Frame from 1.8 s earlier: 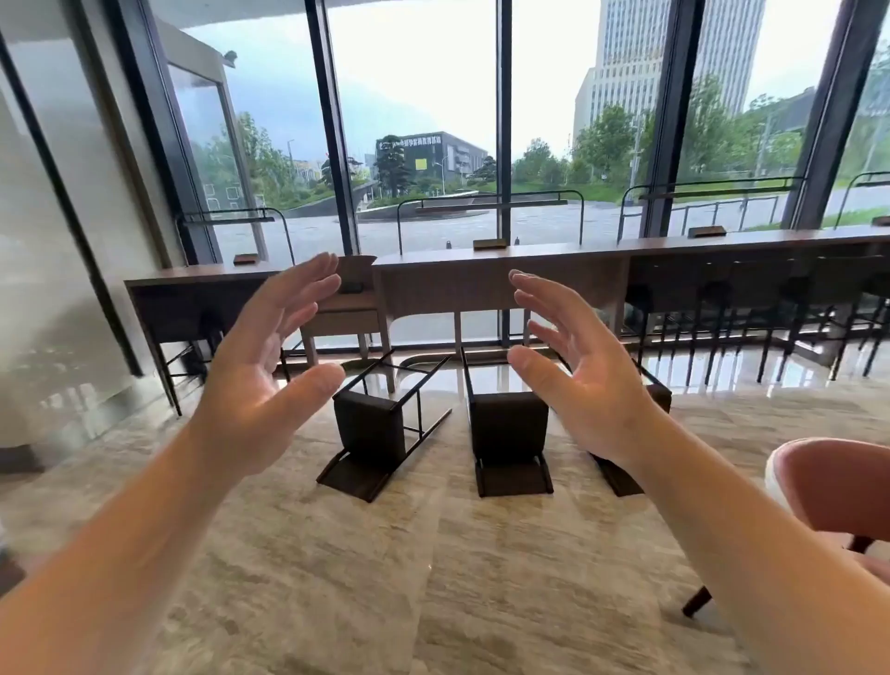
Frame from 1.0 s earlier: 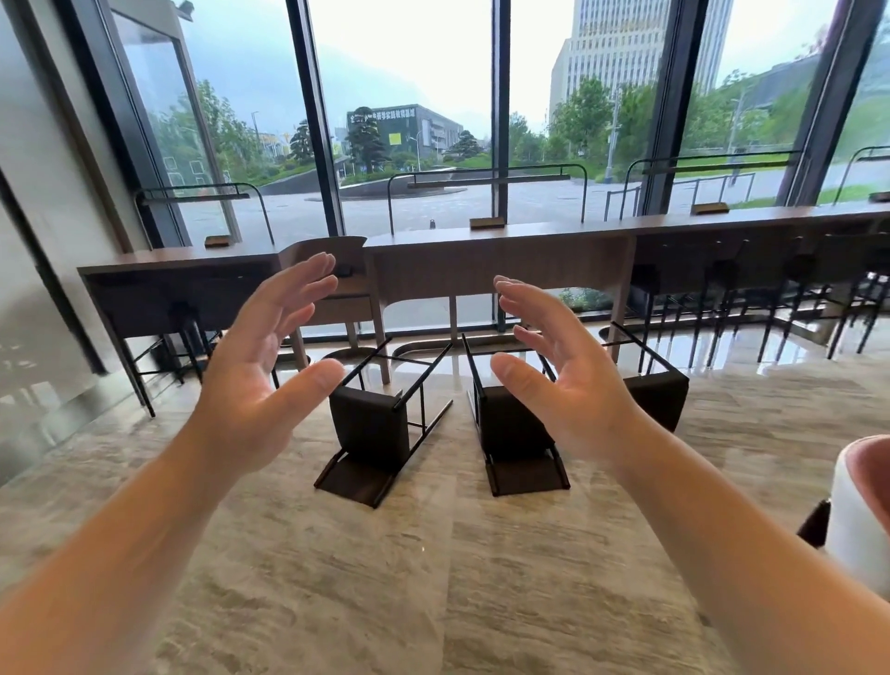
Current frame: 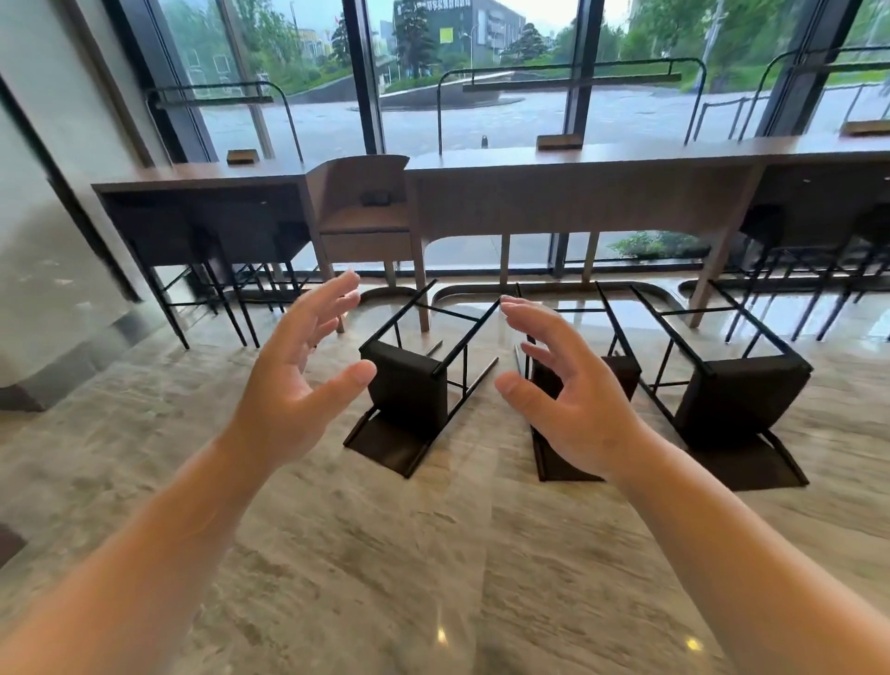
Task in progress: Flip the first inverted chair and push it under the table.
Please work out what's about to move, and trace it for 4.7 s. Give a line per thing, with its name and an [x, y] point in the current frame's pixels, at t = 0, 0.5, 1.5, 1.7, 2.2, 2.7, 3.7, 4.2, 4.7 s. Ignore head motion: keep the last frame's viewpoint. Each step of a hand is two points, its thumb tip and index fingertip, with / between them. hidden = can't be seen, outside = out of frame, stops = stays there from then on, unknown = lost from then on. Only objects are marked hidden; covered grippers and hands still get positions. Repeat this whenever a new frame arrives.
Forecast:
left hand: [377, 353]/[362, 275] [348, 291]/[340, 244] [303, 243]/[302, 219] [319, 240]/[319, 218] [336, 274]/[338, 256] [361, 376]/[366, 361] [369, 459]/[383, 446] [366, 458]/[383, 445] [368, 451]/[380, 440]
right hand: [497, 369]/[500, 303] [421, 308]/[421, 269] [338, 247]/[345, 228] [348, 242]/[355, 228] [351, 278]/[359, 267] [371, 377]/[380, 365] [386, 466]/[390, 449] [386, 465]/[386, 445] [389, 464]/[386, 442]

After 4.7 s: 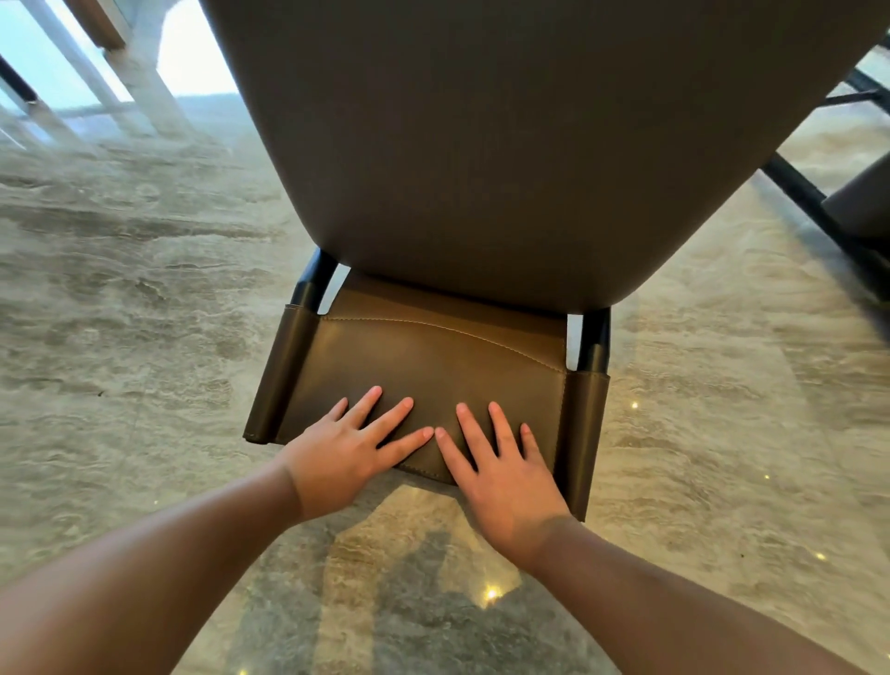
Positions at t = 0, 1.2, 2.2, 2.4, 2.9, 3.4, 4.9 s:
dark brown bar chair: [487, 181] outside outside outside outside outside outside

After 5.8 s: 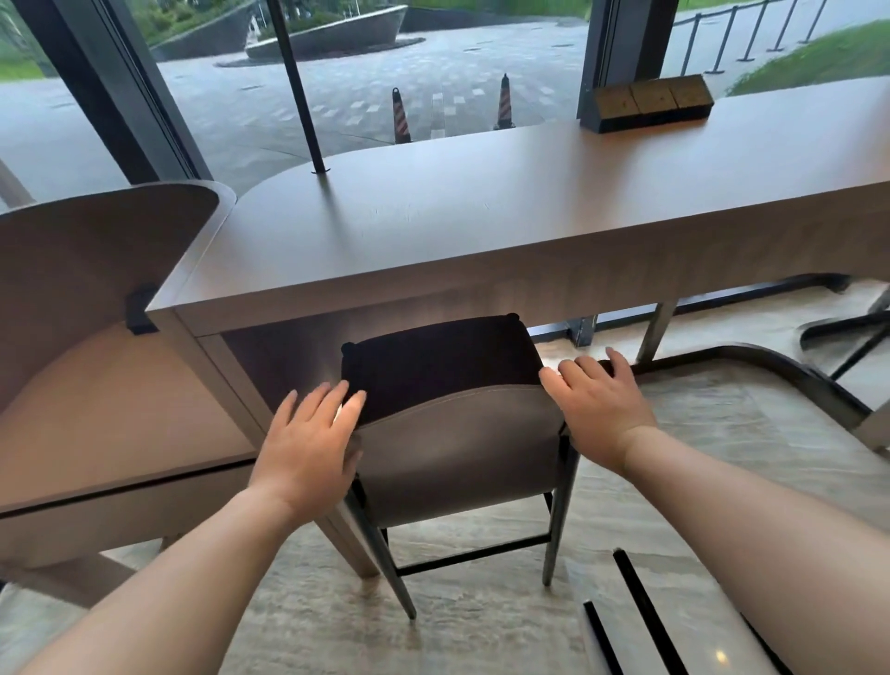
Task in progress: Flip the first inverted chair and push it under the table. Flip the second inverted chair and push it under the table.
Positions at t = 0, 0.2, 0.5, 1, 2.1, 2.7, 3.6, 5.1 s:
left hand: [350, 456]/[352, 401] [395, 475]/[391, 391] [485, 519]/[434, 381] unknown
right hand: [587, 414]/[553, 376] [535, 438]/[526, 368] [540, 487]/[557, 379] unknown

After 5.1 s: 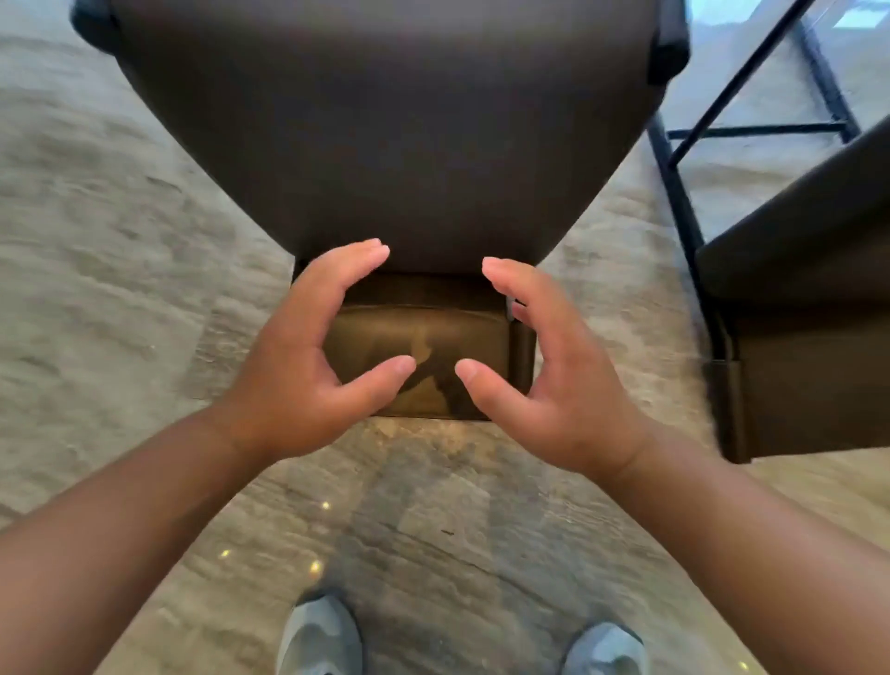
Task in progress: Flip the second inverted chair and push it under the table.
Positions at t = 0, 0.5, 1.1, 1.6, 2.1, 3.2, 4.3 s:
dark brown bar chair: [403, 153] [403, 153] [408, 212] [410, 204] [408, 137] hidden hidden
left hand: [406, 356]/[391, 253] [402, 418]/[398, 354] [348, 419]/[380, 370] [355, 415]/[382, 372] [302, 403]/[374, 358] unknown
right hand: [462, 359]/[484, 272] [433, 409]/[448, 349] [454, 421]/[444, 368] [469, 419]/[445, 373] [491, 394]/[454, 353] unknown

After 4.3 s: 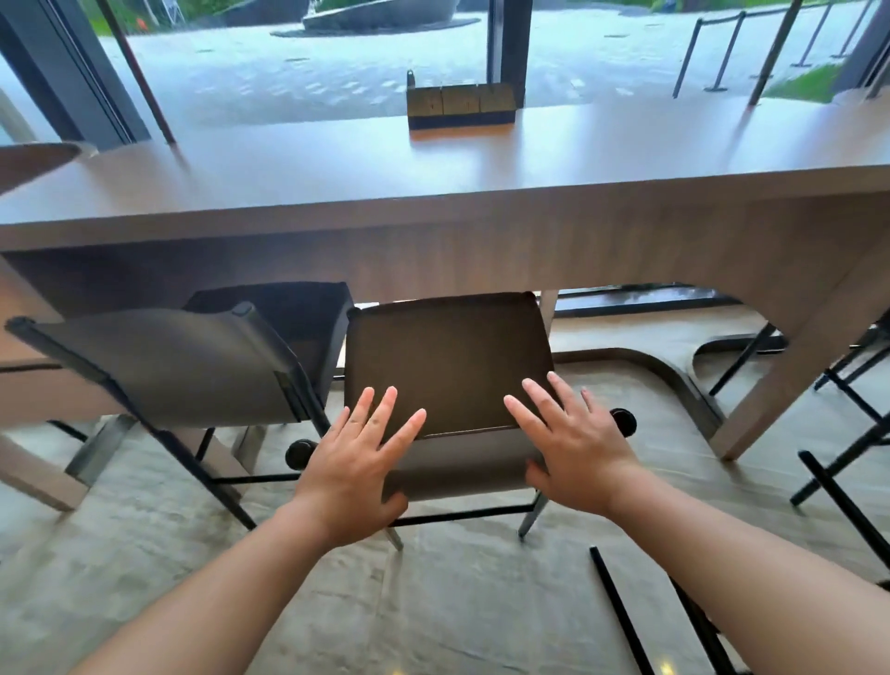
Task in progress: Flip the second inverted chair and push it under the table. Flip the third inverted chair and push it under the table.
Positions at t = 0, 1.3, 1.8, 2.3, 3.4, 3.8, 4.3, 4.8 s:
dark brown bar chair: [448, 397] [436, 323] [439, 318] [437, 305] [452, 304] [463, 380] stops
left hand: [405, 493]/[418, 408] [379, 383]/[392, 322] [339, 352]/[354, 320] [342, 310]/[349, 291] [360, 318]/[366, 305] [411, 313]/[390, 273] [432, 241]/[413, 160] [586, 207]/[578, 109]
right hand: [539, 480]/[519, 412] [525, 363]/[516, 319] [558, 329]/[537, 310] [547, 301]/[526, 277] [557, 297]/[542, 289] [508, 312]/[521, 270] [482, 251]/[514, 183] [642, 236]/[711, 140]

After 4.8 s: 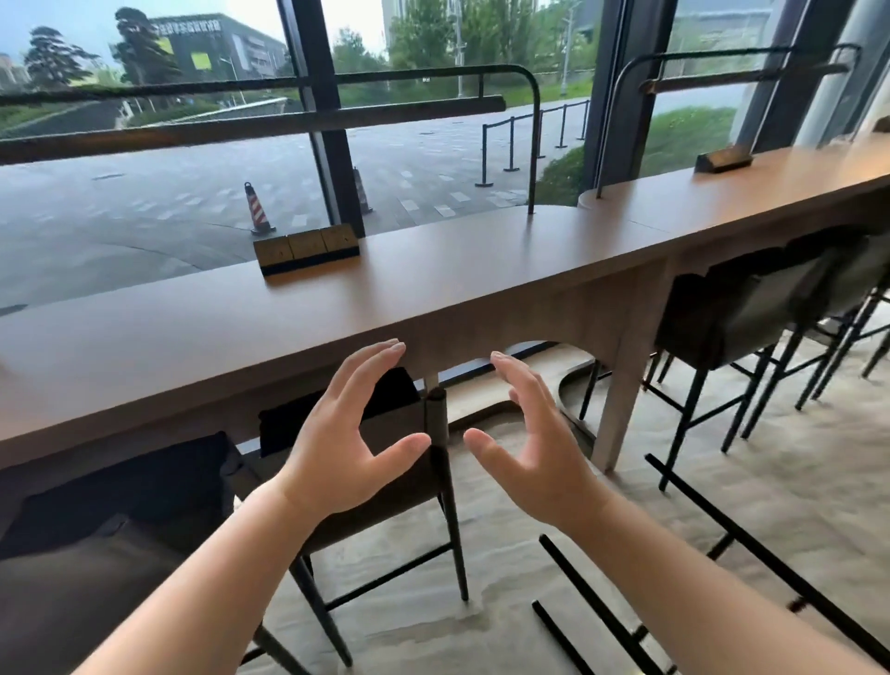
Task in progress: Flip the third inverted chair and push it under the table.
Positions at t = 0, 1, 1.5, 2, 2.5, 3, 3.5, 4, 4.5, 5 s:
dark brown bar chair: [723, 585] [723, 585] [723, 585] [723, 585] [723, 585] [723, 585] [723, 585] [723, 585] outside outside

